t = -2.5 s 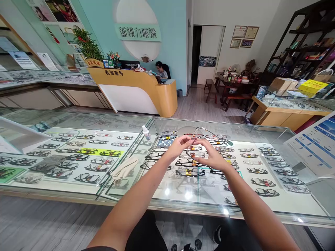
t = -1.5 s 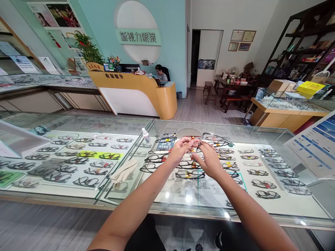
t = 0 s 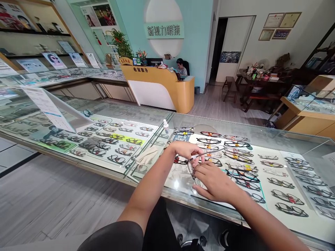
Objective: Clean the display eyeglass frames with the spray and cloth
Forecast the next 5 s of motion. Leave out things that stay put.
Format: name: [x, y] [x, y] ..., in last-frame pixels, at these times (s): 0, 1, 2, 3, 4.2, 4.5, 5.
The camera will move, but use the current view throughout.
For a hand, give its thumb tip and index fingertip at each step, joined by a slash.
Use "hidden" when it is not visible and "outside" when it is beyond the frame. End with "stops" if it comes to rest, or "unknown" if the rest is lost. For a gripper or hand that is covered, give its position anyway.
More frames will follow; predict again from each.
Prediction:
thin-rimmed eyeglasses: [196, 165] [206, 153] [228, 139] [219, 143] [232, 139] [233, 139] [235, 141]
small white spray bottle: [166, 126] [166, 126] [181, 120] [207, 140] [181, 121] [175, 124] [166, 127]
left hand: [193, 173]/[203, 167] [200, 137]/[199, 134] [187, 121]/[185, 117] [210, 135]/[210, 144] [187, 121]/[186, 122] unknown
right hand: [193, 187]/[196, 183] [201, 170]/[200, 164] [217, 153]/[216, 148] [215, 153]/[209, 155] [228, 143]/[218, 142] [229, 142]/[219, 141] [231, 143]/[221, 143]

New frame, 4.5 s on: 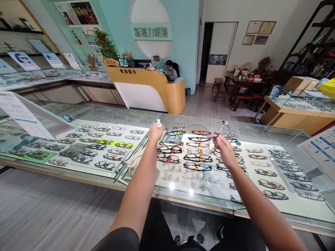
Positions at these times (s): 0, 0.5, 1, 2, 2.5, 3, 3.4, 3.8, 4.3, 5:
thin-rimmed eyeglasses: [220, 135] [222, 136] [217, 138] [216, 140] [214, 140] [214, 140] [215, 139] [216, 134] [227, 132] [216, 133]
small white spray bottle: [165, 125] [158, 128] stops
beige cleaning cloth: [135, 159] [135, 159] [135, 159] [141, 164] [141, 164] [135, 161] [148, 141] [209, 138] [215, 145] [204, 136]
right hand: [216, 138]/[208, 138] [217, 138]/[209, 139] [215, 140]/[208, 142] [213, 143]/[208, 147] [212, 144]/[207, 149] [213, 144]/[210, 152] [215, 143]/[210, 151] [216, 140]/[207, 145] [222, 134]/[215, 136] [214, 138]/[207, 141]

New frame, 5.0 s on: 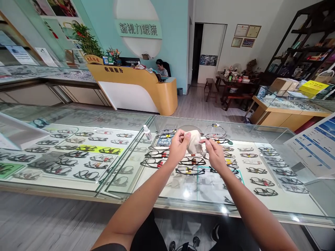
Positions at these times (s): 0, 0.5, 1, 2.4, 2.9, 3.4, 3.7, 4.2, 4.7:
thin-rimmed eyeglasses: [208, 136] [200, 140] [199, 139] [200, 140] [200, 140] [199, 141] [198, 139] stops
left hand: [191, 132]/[186, 138] [193, 137]/[195, 142] [199, 140]/[194, 135] [203, 144]/[199, 143] [203, 146]/[199, 144] stops
right hand: [207, 141]/[199, 144] [201, 145]/[194, 152] [199, 149]/[192, 157] [206, 147]/[211, 145] [207, 149]/[206, 150] [207, 150]/[206, 154] [206, 151]/[202, 155] [208, 150]/[205, 154] [208, 151]/[207, 156]

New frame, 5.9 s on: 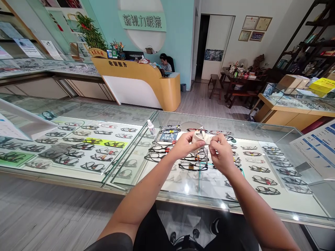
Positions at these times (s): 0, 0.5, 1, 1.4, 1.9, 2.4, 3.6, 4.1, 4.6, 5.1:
thin-rimmed eyeglasses: [202, 134] [203, 134] [197, 131] [197, 131] [195, 129] [198, 131] [200, 131] [200, 133] [210, 126] [223, 103]
beige cleaning cloth: [202, 138] [203, 137] [198, 134] [197, 134] [196, 133] [199, 136] [199, 135] [198, 139] [199, 136] [212, 124]
left hand: [206, 144]/[202, 142] [208, 143]/[205, 139] [201, 135]/[198, 133] [202, 135]/[199, 134] [200, 132]/[197, 132] [202, 136]/[200, 132] [204, 136]/[200, 133] [197, 130]/[197, 136] [199, 129]/[199, 138] [226, 116]/[216, 125]
right hand: [214, 150]/[214, 155] [213, 152]/[212, 156] [210, 145]/[216, 156] [206, 145]/[216, 154] [207, 147]/[220, 149] [209, 149]/[222, 146] [201, 145]/[200, 147] [198, 149]/[198, 151] [214, 133]/[213, 135] [226, 111]/[220, 112]

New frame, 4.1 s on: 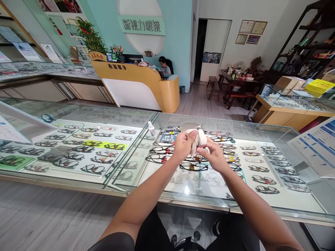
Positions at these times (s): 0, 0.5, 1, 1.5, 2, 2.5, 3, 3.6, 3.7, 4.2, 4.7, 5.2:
thin-rimmed eyeglasses: [199, 134] [209, 127] [220, 105] [206, 97] [209, 100] [211, 102] [208, 101] [206, 99] [210, 103] [214, 105] [210, 103] [217, 106]
beige cleaning cloth: [197, 139] [198, 137] [211, 124] [206, 116] [209, 119] [212, 119] [206, 117] [203, 116] [205, 117] [207, 117] [205, 119] [212, 123]
left hand: [197, 131]/[197, 137] [198, 130]/[199, 138] [224, 117]/[214, 125] [210, 107]/[205, 112] [215, 110]/[210, 115] [217, 114]/[212, 117] [214, 113]/[209, 117] [213, 111]/[209, 113] [217, 114]/[212, 115] [221, 117]/[217, 117] [219, 116]/[214, 117] [222, 118]/[214, 122]
right hand: [198, 149]/[198, 151] [213, 134]/[212, 136] [224, 112]/[218, 113] [224, 117]/[226, 113] [224, 116]/[224, 112] [225, 115]/[226, 114] [217, 119]/[219, 121] [214, 120]/[213, 118] [215, 117]/[214, 112] [214, 114]/[214, 113] [215, 114]/[214, 109] [216, 112]/[215, 113]

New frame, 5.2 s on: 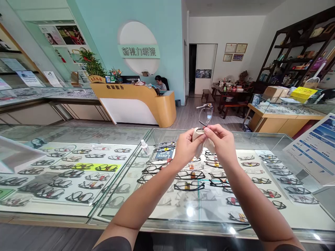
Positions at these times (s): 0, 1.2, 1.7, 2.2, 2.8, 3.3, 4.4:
thin-rimmed eyeglasses: [205, 123] [208, 124] [207, 124] [206, 125] [208, 124] [211, 126] [199, 142]
beige cleaning cloth: [202, 140] [204, 145] [200, 147] [203, 150] [205, 147] [205, 148] [117, 184]
left hand: [210, 135]/[204, 138] [203, 130]/[201, 142] [202, 130]/[199, 141] [212, 139]/[207, 141] [211, 138]/[206, 138] [202, 130]/[199, 149] [114, 173]/[106, 166]
right hand: [204, 129]/[204, 130] [207, 127]/[205, 132] [206, 129]/[204, 134] [207, 129]/[204, 134] [209, 126]/[206, 132] [212, 127]/[208, 134] [208, 145]/[209, 150]

